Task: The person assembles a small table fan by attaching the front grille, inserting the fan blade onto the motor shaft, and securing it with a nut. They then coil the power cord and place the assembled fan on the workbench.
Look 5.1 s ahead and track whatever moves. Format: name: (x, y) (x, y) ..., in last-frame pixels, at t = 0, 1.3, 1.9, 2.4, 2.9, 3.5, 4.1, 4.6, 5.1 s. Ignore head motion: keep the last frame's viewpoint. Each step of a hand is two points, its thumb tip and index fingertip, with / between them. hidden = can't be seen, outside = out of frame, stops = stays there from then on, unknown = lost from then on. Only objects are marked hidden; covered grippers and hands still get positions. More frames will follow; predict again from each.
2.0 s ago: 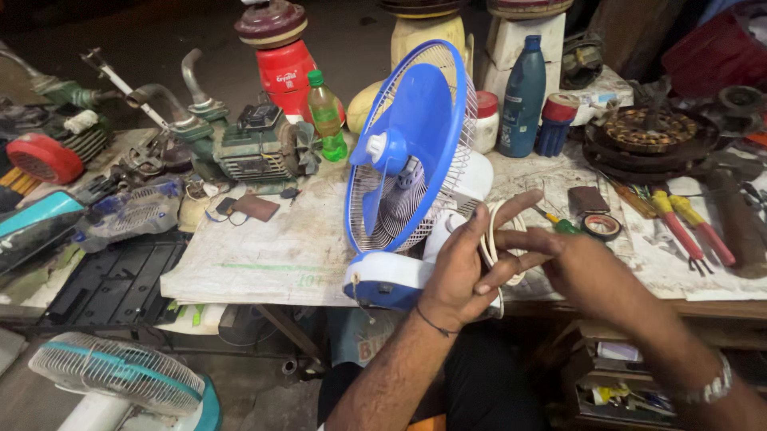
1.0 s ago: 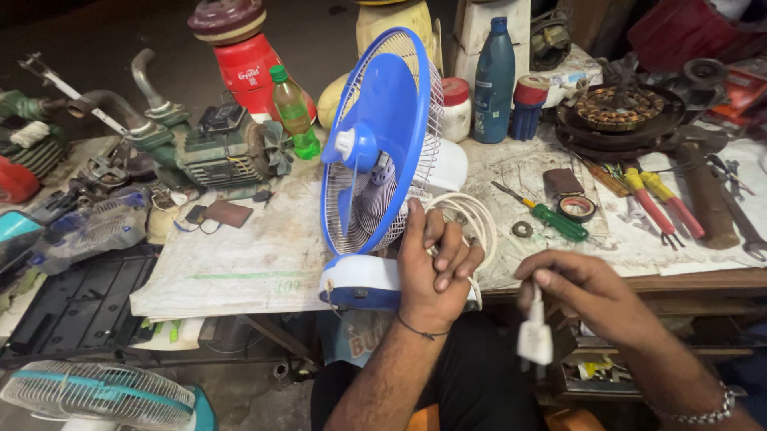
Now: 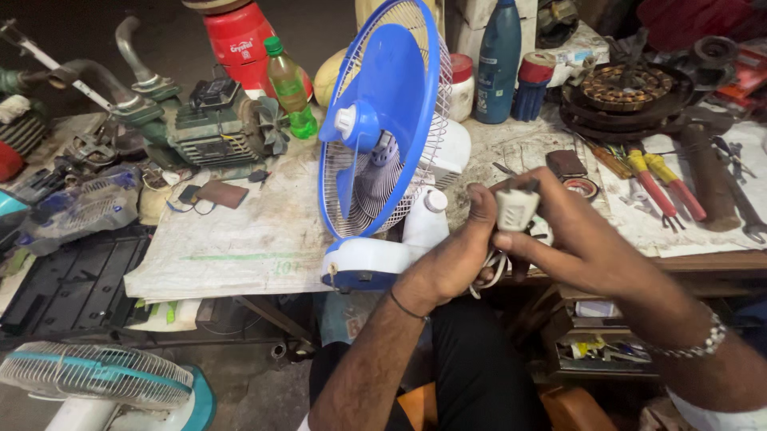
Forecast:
white power cord with plug: (491, 257) (492, 237) (494, 227) (497, 234) (490, 247) (476, 243) (496, 249) (484, 246) (495, 234)
left hand: (471, 189)/(519, 230) (491, 230)/(480, 209) (470, 229)/(460, 208) (476, 240)/(467, 222) (484, 236)/(468, 204) (461, 222)/(461, 193) (492, 241)/(480, 192) (484, 219)/(472, 203) (486, 222)/(474, 198)
right hand: (498, 241)/(501, 188) (516, 218)/(502, 187) (505, 222)/(503, 196) (505, 228)/(498, 208) (509, 241)/(484, 222) (486, 263)/(487, 208) (574, 181)/(593, 163) (504, 225)/(494, 223) (500, 240)/(497, 203)

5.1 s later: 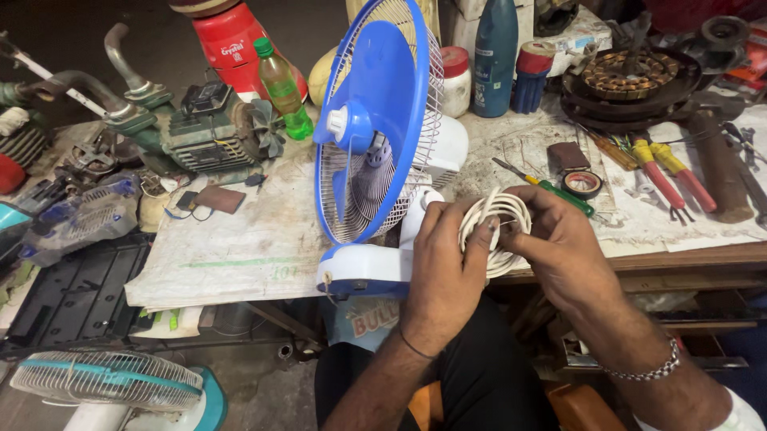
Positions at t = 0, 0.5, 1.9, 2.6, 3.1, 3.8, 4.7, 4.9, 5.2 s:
blue and white table fan: (378, 148) (378, 148) (378, 148) (378, 148) (382, 144) (360, 133) (204, 159) stops
white power cord with plug: (496, 232) (487, 226) (492, 241) (491, 230) (462, 221) (394, 266) (163, 276) (182, 287) (214, 274)
left hand: (486, 221)/(473, 196) (472, 218)/(462, 196) (470, 233)/(483, 198) (482, 250)/(458, 209) (413, 218)/(385, 199) (368, 231)/(363, 223) (114, 248)/(102, 227) (122, 245)/(136, 238) (154, 238)/(160, 222)
right hand: (501, 237)/(498, 199) (500, 229)/(485, 200) (535, 231)/(543, 227) (523, 196)/(498, 196) (437, 204)/(457, 166) (376, 219)/(370, 212) (151, 231)/(151, 224) (175, 238)/(171, 232) (316, 174)/(303, 169)

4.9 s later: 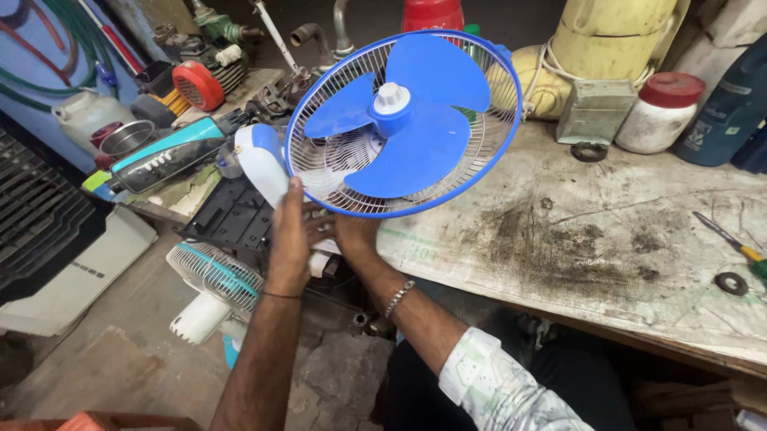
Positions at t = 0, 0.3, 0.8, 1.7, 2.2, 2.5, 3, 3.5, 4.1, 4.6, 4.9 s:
blue and white table fan: (386, 129) (384, 127) (388, 142) (351, 160) stops
white power cord with plug: (324, 233) (351, 231) hidden hidden hidden hidden hidden hidden hidden hidden hidden
round motor stator with copper coils: outside outside outside outside outside outside outside outside outside (640, 241) (642, 241)
small grey wire connector: hidden hidden hidden hidden hidden hidden hidden hidden (659, 169) (543, 219) (546, 210)
left hand: (300, 183)/(304, 179) (320, 184)/(324, 172) (320, 209)/(311, 188) (282, 173)/(291, 168) (265, 216)/(249, 217) (552, 287)/(546, 269) (575, 273)/(560, 242) (580, 270)/(566, 240) (583, 267)/(557, 222) (549, 240)/(538, 198) (544, 228)/(541, 202)
right hand: (335, 189)/(333, 184) (474, 171)/(460, 162) (480, 200)/(499, 155) (434, 220)/(445, 178) (507, 236)/(519, 196) (676, 243)/(705, 208) outside outside outside (646, 281)/(652, 251) (646, 282)/(663, 254)

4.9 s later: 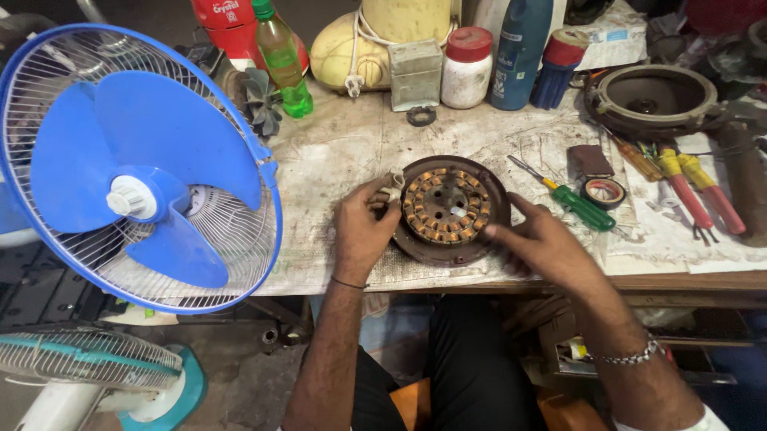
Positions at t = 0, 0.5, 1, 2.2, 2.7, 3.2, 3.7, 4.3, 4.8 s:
small grey wire connector: (393, 184) (372, 134) (388, 145) stops
left hand: (397, 203)/(389, 177) (377, 151)/(379, 131) (461, 215)/(412, 168) (426, 232)/(428, 224) (440, 235)/(437, 231) (443, 237)/(440, 230) (443, 234)/(441, 227) (441, 232)/(439, 225) (433, 221)/(431, 217)
right hand: (488, 230)/(500, 199) (488, 199)/(490, 175) (501, 196)/(500, 170) (471, 213)/(472, 193) (463, 217)/(458, 211) (456, 226)/(455, 215) (454, 225)/(455, 212) (452, 225)/(454, 212) (444, 216)/(441, 202)

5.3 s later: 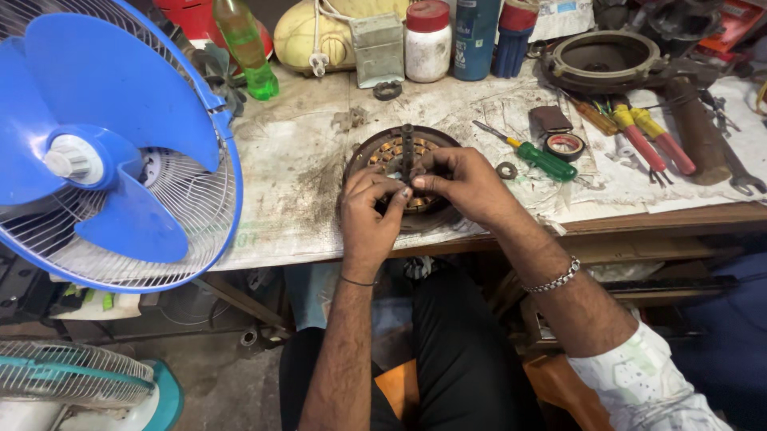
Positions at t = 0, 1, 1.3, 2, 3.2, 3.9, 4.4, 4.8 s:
pliers with red and yellow handles: (641, 132) (641, 132) (641, 132) (641, 132) (641, 132) (629, 116) (600, 132) (481, 209)
right hand: (416, 184)/(414, 175) (416, 185)/(416, 180) (413, 187)/(415, 182) (410, 183)/(410, 181) (404, 193)/(413, 180) (612, 125)/(649, 109) (606, 151)/(606, 149) (493, 243)/(497, 219)

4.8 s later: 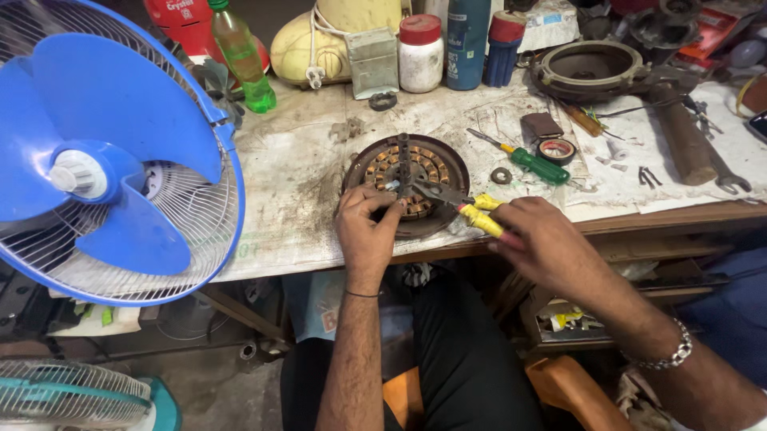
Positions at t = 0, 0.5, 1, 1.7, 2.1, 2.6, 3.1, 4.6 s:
pliers with red and yellow handles: (477, 213) (466, 217) (461, 218) (465, 207) (453, 225) (453, 224) (465, 193) (470, 199)
right hand: (490, 247)/(493, 223) (480, 256)/(475, 215) (474, 255)/(471, 222) (494, 238)/(482, 215) (469, 265)/(483, 235) (476, 253)/(472, 231) (486, 220)/(471, 195) (491, 230)/(493, 213)

